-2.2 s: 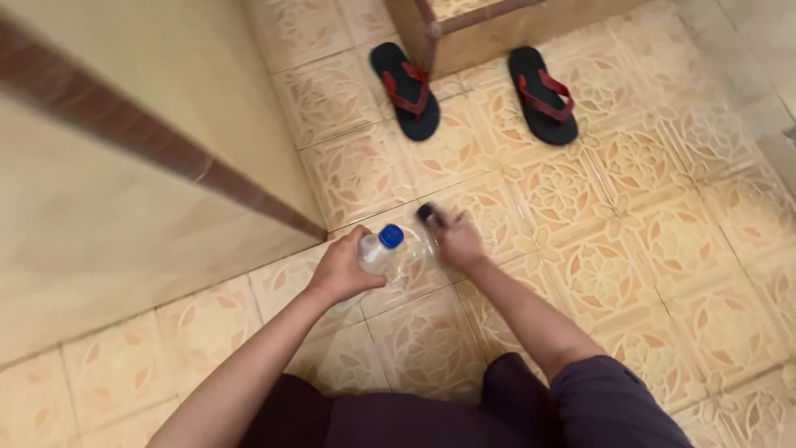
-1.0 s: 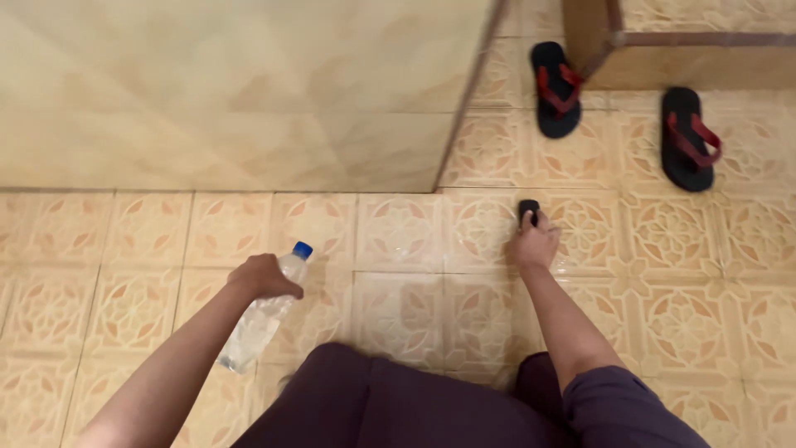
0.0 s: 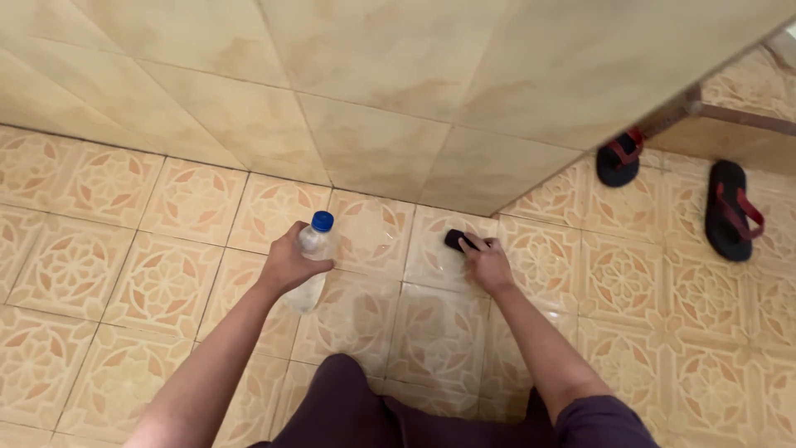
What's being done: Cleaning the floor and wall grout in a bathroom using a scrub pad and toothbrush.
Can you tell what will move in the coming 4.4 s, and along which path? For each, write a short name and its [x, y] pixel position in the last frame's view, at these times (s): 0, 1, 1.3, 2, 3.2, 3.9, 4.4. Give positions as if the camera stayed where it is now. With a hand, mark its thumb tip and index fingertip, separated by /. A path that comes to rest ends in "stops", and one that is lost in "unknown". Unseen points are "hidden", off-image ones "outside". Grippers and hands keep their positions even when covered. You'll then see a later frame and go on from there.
clear plastic bottle with blue cap: [310, 258] [275, 237] [271, 236] [275, 234] [308, 238] [401, 251] [453, 264]
black scrub pad: [461, 241] [344, 189] [349, 194] [378, 198] [338, 215] [484, 260] [485, 286]
left hand: [333, 264]/[312, 230] [293, 247]/[277, 217] [289, 245]/[272, 214] [294, 242]/[276, 212] [325, 250]/[308, 216] [409, 273]/[404, 234] [457, 291]/[460, 247]
right hand: [465, 261]/[458, 240] [377, 215]/[365, 199] [388, 222]/[373, 204] [419, 228]/[405, 211] [367, 239]/[354, 228] [485, 285]/[485, 265] [470, 307]/[473, 278]

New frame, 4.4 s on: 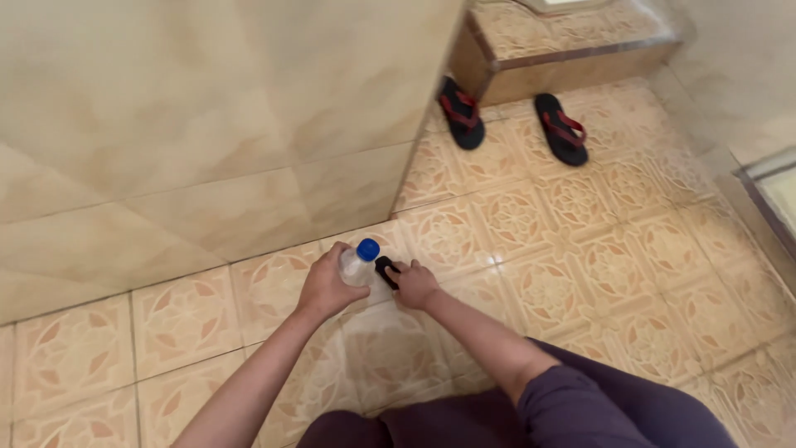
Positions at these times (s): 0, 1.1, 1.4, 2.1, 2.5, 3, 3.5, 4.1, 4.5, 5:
clear plastic bottle with blue cap: [353, 268] [618, 270] [677, 298] [724, 326] [757, 370] [737, 375] [728, 371] [732, 332] [627, 274] [442, 286]
black scrub pad: [388, 271] [407, 272] stops
teal and white toothbrush: hidden outside outside outside outside outside outside outside [687, 259] [540, 267]
left hand: [368, 288]/[351, 250] [631, 293]/[624, 254] [688, 319]/[684, 281] [730, 348]/[728, 311] [765, 394]/[764, 357] [744, 396]/[741, 363] [736, 392]/[732, 359] [741, 356]/[740, 320] [636, 296]/[634, 258] [453, 309]/[449, 269]
right hand: [397, 293]/[387, 267] [660, 324]/[675, 310] [720, 367]/[733, 356] outside outside [703, 444]/[705, 441] [705, 424]/[710, 426] [683, 374]/[680, 357] [613, 288]/[598, 281] [503, 274]/[501, 276]

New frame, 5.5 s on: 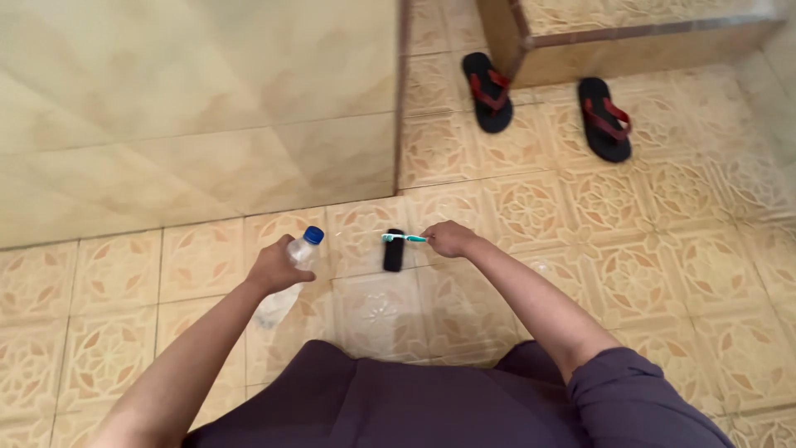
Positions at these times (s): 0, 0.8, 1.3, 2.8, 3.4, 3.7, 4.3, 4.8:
clear plastic bottle with blue cap: [289, 277] [269, 283] [257, 262] [200, 274] [207, 269] [211, 267] [215, 264] [222, 262]
teal and white toothbrush: [407, 238] [368, 237] [310, 211] [352, 206] [220, 225] [387, 197] [265, 219] [252, 227]
left hand: [312, 278]/[294, 244] [282, 263]/[258, 264] [273, 257]/[247, 242] [217, 270]/[190, 262] [227, 268]/[197, 258] [229, 264]/[200, 254] [233, 262]/[205, 251] [242, 262]/[211, 248]
right hand: [428, 240]/[422, 238] [410, 234]/[402, 232] [364, 204]/[356, 202] [405, 218]/[397, 209] [285, 228]/[277, 224] [441, 207]/[429, 200] [326, 235]/[321, 229] [317, 240]/[308, 233]

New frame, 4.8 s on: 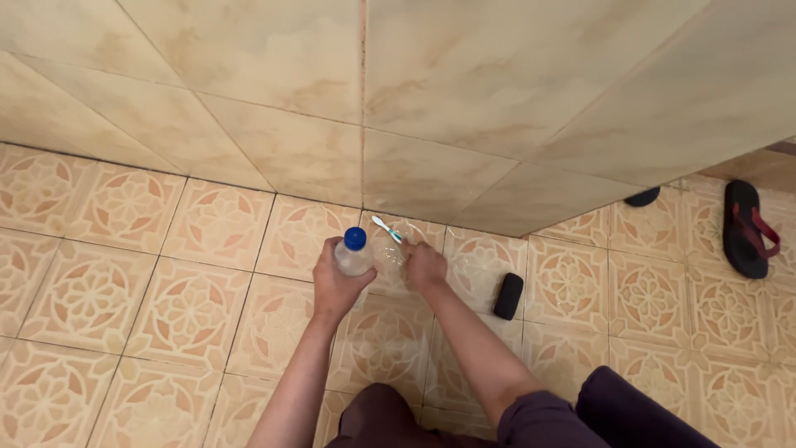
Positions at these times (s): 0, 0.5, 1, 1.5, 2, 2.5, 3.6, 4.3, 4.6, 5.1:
clear plastic bottle with blue cap: [353, 259] [346, 262] [342, 263] [374, 271] [405, 280] [410, 283] [316, 282] [276, 285] [273, 283] [260, 285]
teal and white toothbrush: [389, 231] [504, 251] [496, 240] [551, 262] [528, 263] [527, 269] [360, 217] [349, 217] [293, 201] [336, 217]
left hand: [375, 268]/[346, 240] [367, 270]/[339, 243] [366, 271]/[335, 244] [398, 283]/[368, 252] [424, 295]/[400, 259] [430, 299]/[406, 261] [339, 291]/[304, 265] [300, 291]/[264, 271] [296, 290]/[259, 269] [282, 291]/[244, 270]
right hand: [414, 257]/[405, 244] [530, 271]/[522, 262] [517, 259]/[515, 252] [564, 290]/[560, 273] [533, 282]/[530, 287] [528, 284]/[527, 286] [374, 224]/[374, 229] [378, 238]/[364, 228] [317, 213]/[311, 210] [359, 233]/[354, 229]

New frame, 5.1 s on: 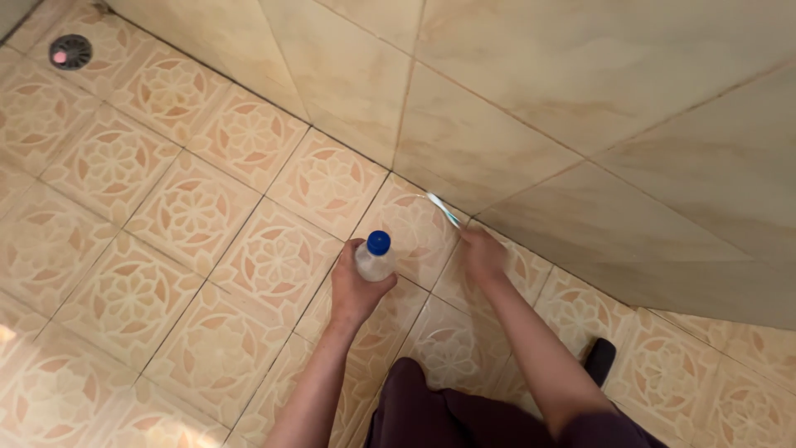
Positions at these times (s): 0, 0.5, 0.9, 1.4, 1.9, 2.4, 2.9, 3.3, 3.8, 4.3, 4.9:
clear plastic bottle with blue cap: [374, 261] [375, 262] [375, 260] [374, 262] [377, 265] [365, 262] [387, 281] [405, 285] [413, 284] [428, 289] [415, 301]
teal and white toothbrush: [445, 212] [460, 219] [418, 193] [481, 235] [398, 198] [552, 284] [500, 264] [464, 265] [591, 303] [519, 267] [540, 309]
left hand: [393, 274]/[363, 242] [396, 274]/[364, 243] [397, 274]/[365, 244] [395, 276]/[364, 244] [398, 279]/[367, 247] [388, 276]/[355, 243] [409, 299]/[377, 263] [427, 303]/[395, 265] [433, 302]/[407, 264] [446, 309]/[420, 267] [432, 323]/[409, 281]
right hand: [465, 235]/[460, 228] [479, 247]/[472, 236] [434, 218]/[429, 211] [496, 262]/[490, 254] [420, 220]/[412, 210] [558, 311]/[555, 298] [503, 279]/[501, 270] [471, 281]/[464, 268] [590, 329]/[586, 315] [520, 287]/[512, 275] [591, 369]/[573, 337]

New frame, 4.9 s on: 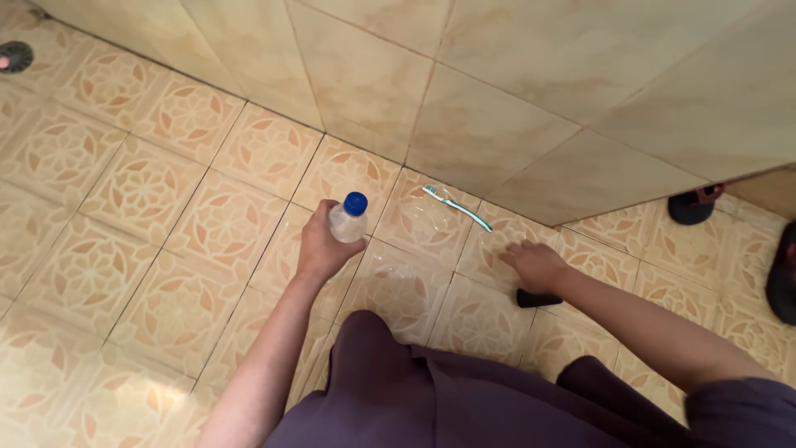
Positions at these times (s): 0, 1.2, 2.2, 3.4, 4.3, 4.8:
clear plastic bottle with blue cap: [347, 224] [264, 325] [252, 225] [269, 237] [260, 231] [259, 232]
black scrub pad: [539, 297] [509, 300] [391, 245] [367, 204] [335, 220] [338, 175]
left hand: [364, 240]/[340, 207] [272, 352]/[248, 320] [277, 216]/[228, 197] [294, 231]/[254, 221] [282, 227]/[245, 216] [282, 226]/[245, 216]
right hand: [517, 279]/[500, 255] [509, 315]/[496, 287] [382, 252]/[382, 235] [361, 215]/[358, 198] [339, 232]/[321, 218] [341, 183]/[329, 170]

